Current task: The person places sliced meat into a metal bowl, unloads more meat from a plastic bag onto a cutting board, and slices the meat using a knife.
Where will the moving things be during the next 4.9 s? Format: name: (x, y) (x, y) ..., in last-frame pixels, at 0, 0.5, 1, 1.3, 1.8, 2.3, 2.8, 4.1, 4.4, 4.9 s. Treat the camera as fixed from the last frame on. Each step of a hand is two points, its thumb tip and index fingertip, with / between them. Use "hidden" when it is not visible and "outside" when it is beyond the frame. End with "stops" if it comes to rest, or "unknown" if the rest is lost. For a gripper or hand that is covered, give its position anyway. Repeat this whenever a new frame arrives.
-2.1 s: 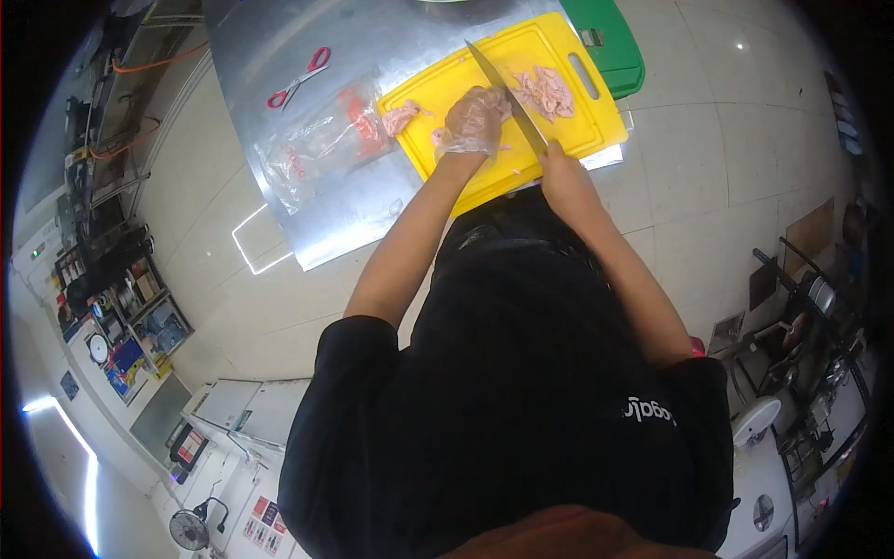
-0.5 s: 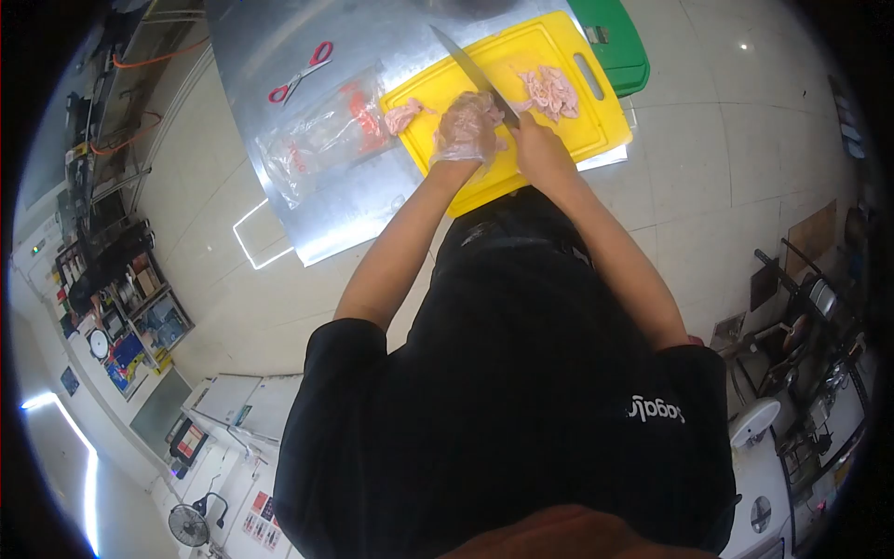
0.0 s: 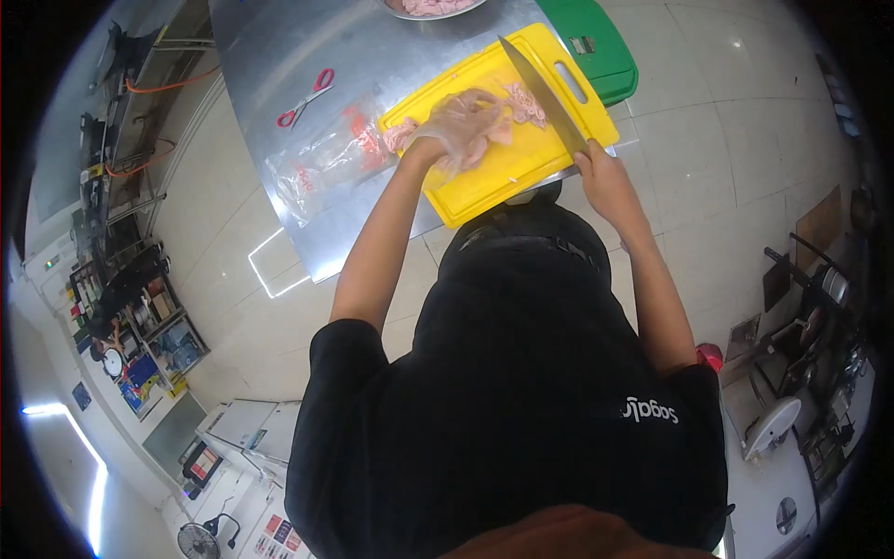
large kitchen knife: (548, 101) (524, 125) (475, 86) (536, 109) (518, 136) (513, 130) (519, 118) (498, 17) outside (622, 68)
pile of sliced meat: (528, 105) (528, 105) (528, 105) (528, 105) (528, 105) (528, 105) (528, 105) outside hidden hidden
large piece of raw meat: (482, 134) (467, 146) (462, 137) (466, 147) (471, 138) (440, 155) (454, 153) stops
left hand: (492, 117)/(483, 108) (475, 131)/(466, 124) (493, 126)/(488, 123) (473, 126)/(465, 131) (479, 150)/(483, 123) (500, 120)/(492, 120) (508, 141)/(503, 131) outside (407, 17)/outside outside
right hand: (578, 154)/(585, 156) (563, 176)/(571, 179) (508, 136)/(518, 135) (567, 162)/(576, 162) (556, 179)/(566, 181) (550, 182)/(560, 181) (559, 165)/(566, 161) (527, 52)/(541, 53) (571, 16)/(578, 17) (642, 128)/(645, 130)

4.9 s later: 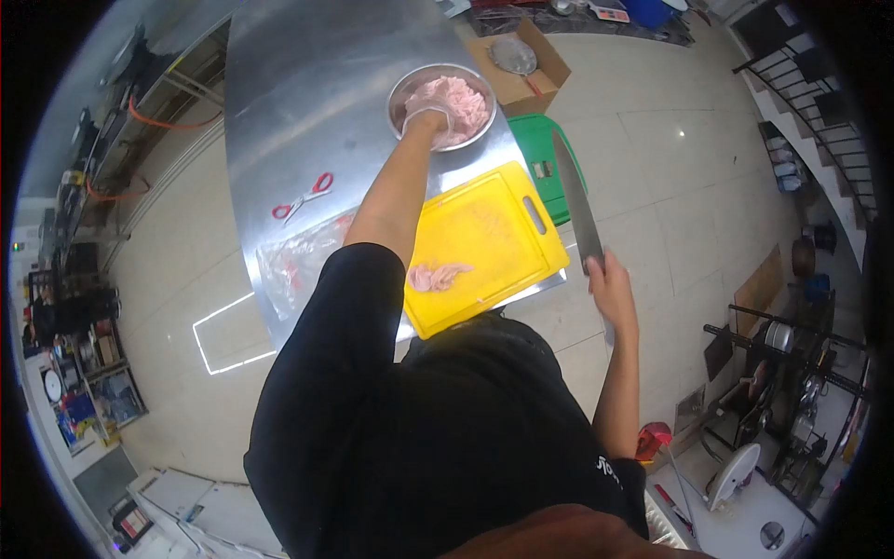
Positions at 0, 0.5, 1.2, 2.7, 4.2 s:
large kitchen knife: (580, 210) (598, 248) (571, 215) (560, 205) (533, 241)
large piece of raw meat: (436, 277) (436, 277) (436, 277) (436, 277) (465, 254)
left hand: (461, 114)/(442, 78) (438, 97)/(433, 88) (420, 106)/(418, 103) (441, 77)/(440, 58) (485, 247)/(479, 259)
right hand: (591, 259)/(593, 260) (594, 294)/(590, 297) (576, 264)/(577, 269) (573, 260)/(576, 263) (550, 293)/(553, 293)

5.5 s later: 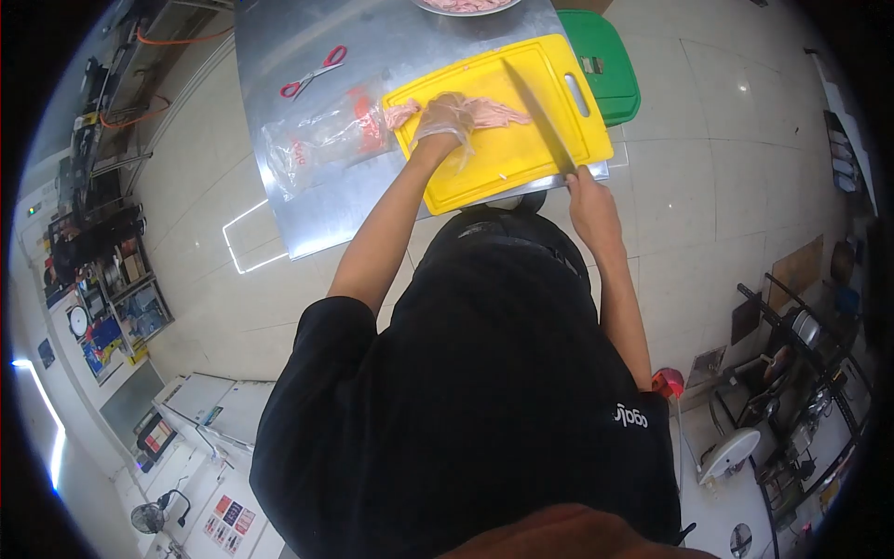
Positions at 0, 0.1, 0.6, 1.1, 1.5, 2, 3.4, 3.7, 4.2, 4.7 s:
large kitchen knife: (542, 123) (528, 131) (572, 112) (531, 139) (542, 126) (546, 117) (511, 141) (504, 144) (478, 105) (513, 154)
left hand: (473, 107)/(463, 106) (468, 102)/(456, 103) (507, 77)/(500, 82) (479, 100)/(470, 103) (466, 121)/(465, 115) (464, 120)/(462, 108) (468, 125)/(468, 114) (466, 126)/(466, 119) (475, 132)/(480, 123) (473, 134)/(479, 124)
right hand: (571, 177)/(577, 183) (562, 179)/(569, 183) (593, 164)/(596, 172) (562, 187)/(568, 191) (566, 177)/(573, 183) (567, 171)/(573, 177) (543, 194)/(550, 197) (541, 199)/(548, 201) (513, 158)/(513, 153) (544, 204)/(551, 203)

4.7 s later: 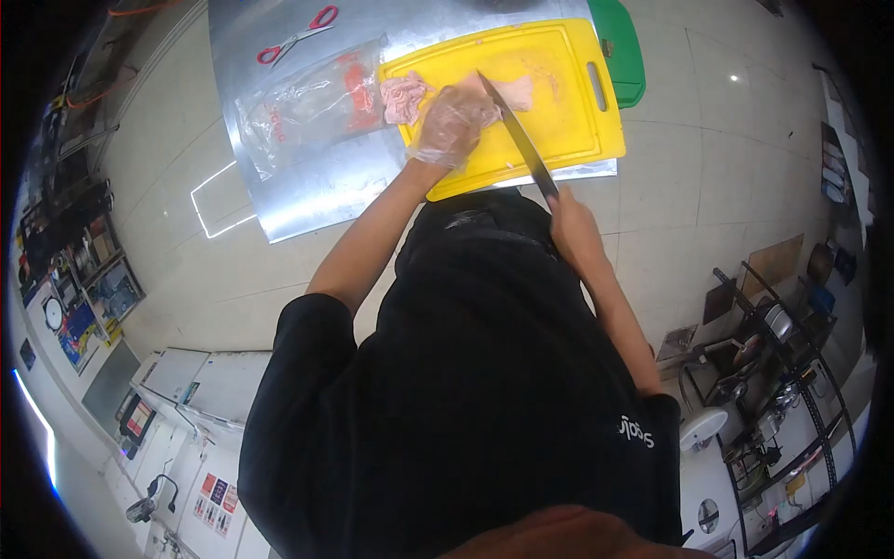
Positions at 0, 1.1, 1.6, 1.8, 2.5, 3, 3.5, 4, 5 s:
large kitchen knife: (522, 141) (597, 160) (620, 155) (617, 146) (579, 127) (580, 115) (548, 56) (582, 107) (551, 117)
large piece of raw meat: (490, 98) (510, 102) (554, 95) (528, 102) (505, 92) (515, 95) (521, 84) (495, 118) (509, 99)
left hand: (484, 118)/(492, 108) (522, 92)/(515, 90) (579, 71)/(564, 61) (508, 73)/(492, 61) (517, 94)/(502, 71) (504, 73)/(491, 66) (543, 75)/(537, 68) (503, 109)/(502, 118) (495, 92)/(489, 75)
right hand: (552, 199)/(558, 197) (611, 228)/(613, 232) (627, 222)/(628, 225) (623, 214)/(623, 217) (596, 185)/(600, 189) (604, 178)/(608, 181) (567, 112)/(570, 115) (606, 165)/(611, 167) (586, 176)/(593, 179)

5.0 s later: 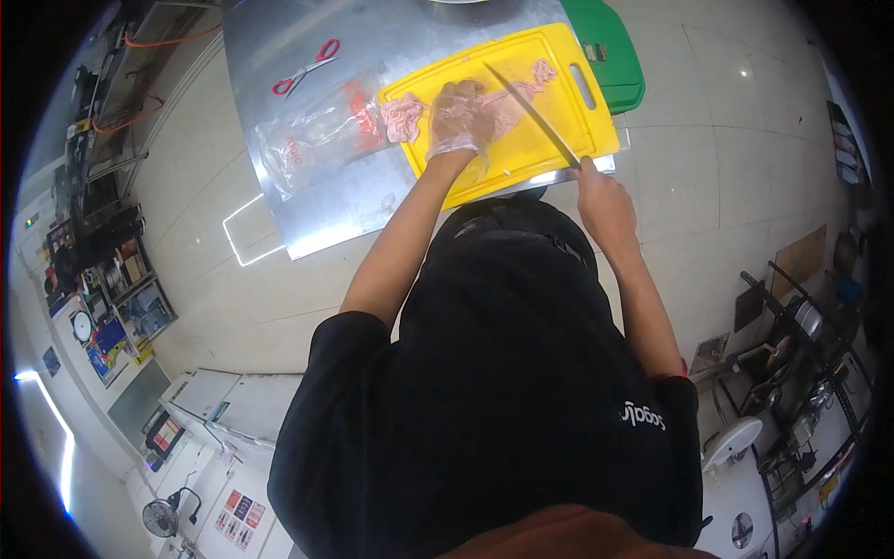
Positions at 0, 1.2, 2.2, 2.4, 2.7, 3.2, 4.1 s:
large kitchen knife: (538, 120) (550, 111) (508, 109) (559, 114) (525, 139) (515, 136) (581, 99)
large piece of raw meat: (499, 109) (498, 113) (463, 125) (500, 127) (491, 125) (490, 121) hidden
left hand: (484, 104)/(477, 89) (489, 116)/(474, 119) (476, 124)/(474, 110) (510, 127)/(503, 104) (496, 130)/(473, 104) (494, 122)/(490, 116) (447, 77)/(439, 65)
right hand: (579, 173)/(587, 176) (574, 169)/(578, 171) (536, 154)/(542, 153) (575, 166)/(580, 171) (561, 188)/(569, 188) (544, 188)/(553, 188) (599, 163)/(606, 165)

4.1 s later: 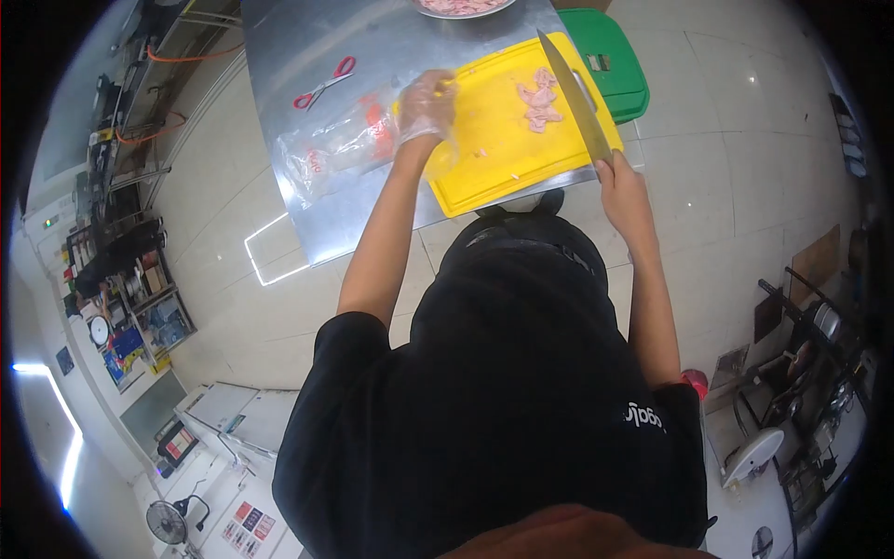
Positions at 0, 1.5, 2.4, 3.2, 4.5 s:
large kitchen knife: (578, 101) (531, 127) (517, 131) (546, 121) (544, 129)
left hand: (454, 88)/(447, 77) (450, 119)/(437, 120) (478, 129)/(476, 125) (497, 129)/(487, 121) (455, 140)/(457, 139)
right hand: (600, 160)/(608, 163) (565, 178)/(574, 178) (563, 175)/(573, 176) (578, 167)/(585, 163) (578, 178)/(584, 178)

